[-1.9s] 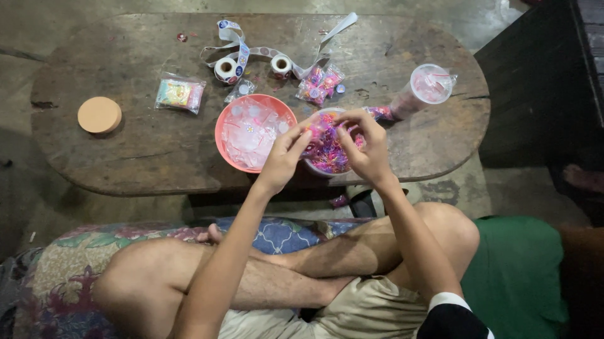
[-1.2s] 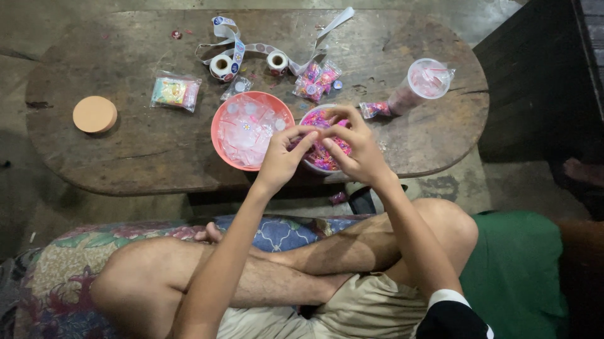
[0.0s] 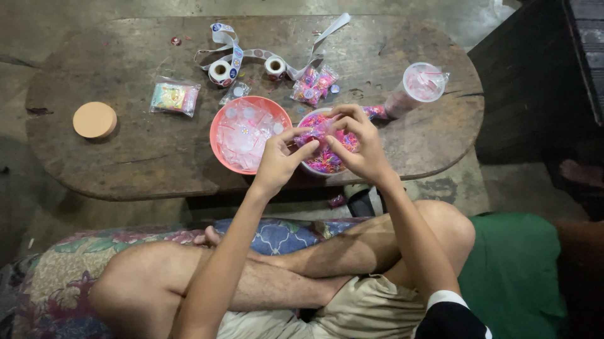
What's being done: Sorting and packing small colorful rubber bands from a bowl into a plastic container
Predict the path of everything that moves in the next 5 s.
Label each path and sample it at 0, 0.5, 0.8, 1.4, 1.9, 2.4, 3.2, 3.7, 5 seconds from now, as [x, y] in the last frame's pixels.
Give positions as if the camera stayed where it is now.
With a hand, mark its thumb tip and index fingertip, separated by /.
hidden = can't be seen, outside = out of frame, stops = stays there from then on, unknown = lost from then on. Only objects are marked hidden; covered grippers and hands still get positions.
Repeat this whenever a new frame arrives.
small clear bag of rubber bands: [312, 138] [313, 136] [311, 140] [312, 143] [327, 126] [344, 98] [336, 96] stops
small clear zip bag: hidden hidden hidden hidden hidden hidden hidden [277, 132] [304, 137]
left hand: [320, 145]/[316, 129] [319, 142]/[313, 126] [319, 144]/[313, 133] [317, 135]/[312, 128] [308, 134]/[311, 121] [335, 169]/[332, 152] [270, 149]/[265, 128] [275, 131]/[276, 125] [293, 126]/[295, 122]
right hand: [326, 137]/[331, 135] [327, 135]/[329, 133] [322, 138]/[326, 132] [320, 138]/[320, 137] [341, 115]/[342, 116] [351, 96]/[354, 94] [330, 141]/[333, 133] [323, 136]/[324, 131] [312, 149]/[314, 132]

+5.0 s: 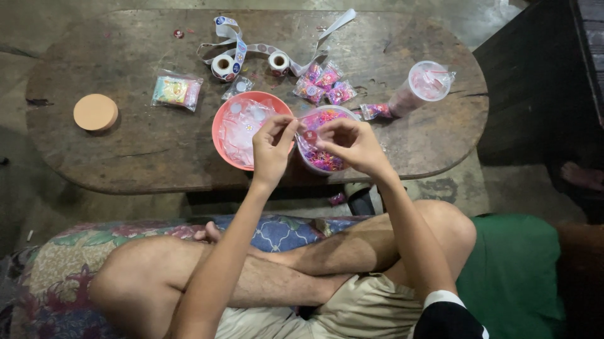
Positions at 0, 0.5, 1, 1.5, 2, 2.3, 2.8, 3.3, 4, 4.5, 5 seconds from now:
small clear zip bag: [308, 135] [314, 141] [316, 146] [316, 152] [327, 156] [324, 157] [312, 156] [318, 154] [315, 136] [293, 137] [296, 133]
left hand: [297, 123]/[299, 119] [310, 128]/[325, 134] [314, 136]/[324, 132] [312, 133]/[329, 130] [324, 147]/[322, 135] [320, 148]/[319, 144] [317, 142]/[331, 136] [319, 141]/[322, 161] [318, 138]/[322, 126] [281, 115]/[309, 127] [318, 142]/[308, 115]
right hand: [316, 147]/[318, 130] [327, 132]/[329, 131] [321, 141]/[324, 134] [324, 139]/[326, 136] [323, 142]/[326, 138] [328, 146]/[328, 146] [322, 145]/[325, 141] [318, 150]/[323, 150] [333, 132]/[331, 124] [317, 150]/[322, 125] [319, 140]/[322, 114]

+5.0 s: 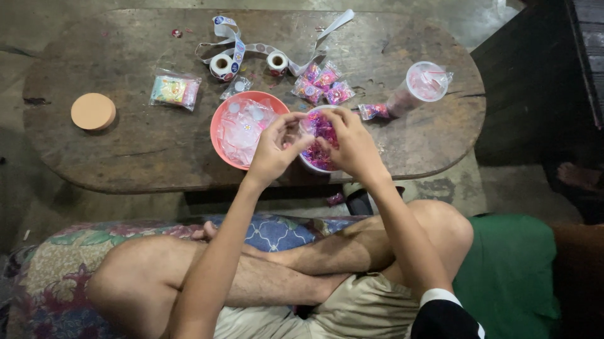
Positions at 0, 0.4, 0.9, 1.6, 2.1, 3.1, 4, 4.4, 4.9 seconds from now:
small clear zip bag: [294, 133] [293, 135] [291, 132] [296, 138] [304, 136] [306, 140] [307, 142] [310, 141] [296, 130]
left hand: [316, 142]/[305, 114] [318, 141]/[307, 115] [312, 134]/[304, 114] [319, 143]/[314, 125] [312, 147]/[311, 122] [315, 149]/[312, 127] [320, 151]/[316, 128] [322, 151]/[317, 126] [281, 117]/[308, 111]
right hand: [317, 140]/[320, 114] [322, 140]/[322, 125] [323, 132]/[324, 126] [318, 143]/[320, 138] [328, 131]/[325, 124] [329, 133]/[325, 122] [324, 136]/[325, 117] [327, 131]/[333, 111] [324, 142]/[327, 137]

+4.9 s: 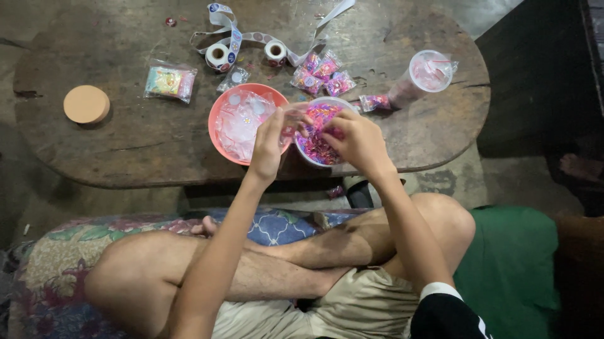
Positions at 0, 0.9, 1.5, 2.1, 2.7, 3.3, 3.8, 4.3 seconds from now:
small clear zip bag: [294, 122] [305, 131] [310, 131] [308, 133] [309, 125] [289, 123] [296, 130] [306, 130]
left hand: [279, 109]/[307, 102] [319, 141]/[315, 116] [317, 142]/[313, 113] [320, 141]/[314, 118] [319, 133]/[314, 111] [274, 107]/[303, 112] [322, 138]/[304, 102] [320, 137]/[315, 114]
right hand: [323, 135]/[327, 130] [328, 118]/[325, 114] [325, 129]/[323, 118] [332, 125]/[324, 117] [341, 112]/[336, 99] [321, 128]/[323, 125] [320, 127]/[321, 122] [327, 119]/[324, 113]

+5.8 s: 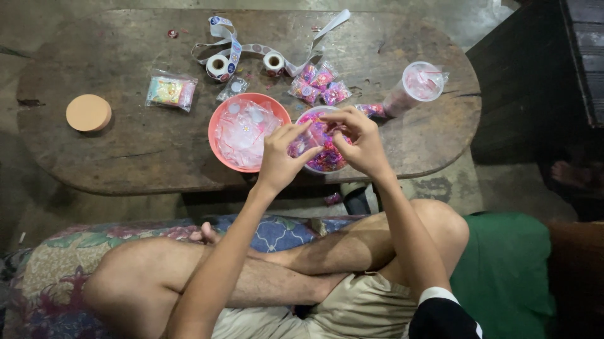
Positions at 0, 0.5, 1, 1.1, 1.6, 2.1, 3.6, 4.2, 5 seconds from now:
small clear zip bag: [308, 139] [309, 141] [309, 138] [305, 136] [290, 126] [299, 138] [305, 138] [295, 129] [290, 137]
left hand: [320, 150]/[313, 123] [322, 152]/[315, 124] [319, 153]/[312, 122] [320, 149]/[309, 118] [283, 119]/[298, 109] [320, 149]/[308, 117] [317, 148]/[311, 122] [288, 125]/[300, 112] [312, 140]/[299, 113]
right hand: [335, 132]/[323, 117] [338, 136]/[323, 117] [325, 127]/[326, 118] [327, 120]/[329, 113] [317, 142]/[314, 132] [319, 146]/[318, 129] [324, 128]/[324, 117] [320, 138]/[315, 124] [315, 144]/[319, 120]

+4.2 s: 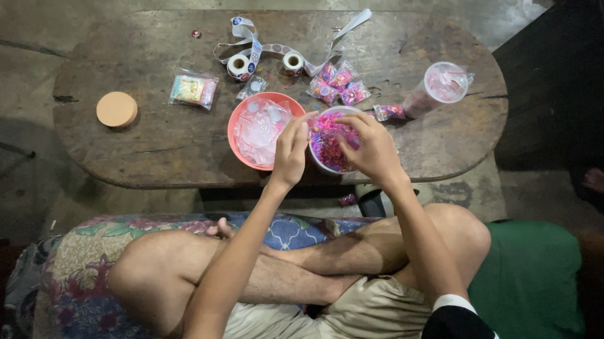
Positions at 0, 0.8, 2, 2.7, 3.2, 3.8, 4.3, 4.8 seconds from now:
small clear zip bag: [312, 128] [307, 135] [318, 136] [322, 138] stops
left hand: [306, 123]/[319, 111] [329, 139]/[317, 112] [333, 145]/[325, 121] [333, 148]/[329, 124] [334, 148]/[328, 121] [335, 148]/[328, 121] [335, 146]/[330, 122] [330, 139]/[334, 132]
right hand: [337, 138]/[333, 123] [331, 143]/[336, 119] [344, 126]/[345, 119] [341, 132]/[341, 121] [341, 131]/[338, 122] [342, 130]/[343, 118] [344, 135]/[336, 129] [340, 135]/[340, 130]

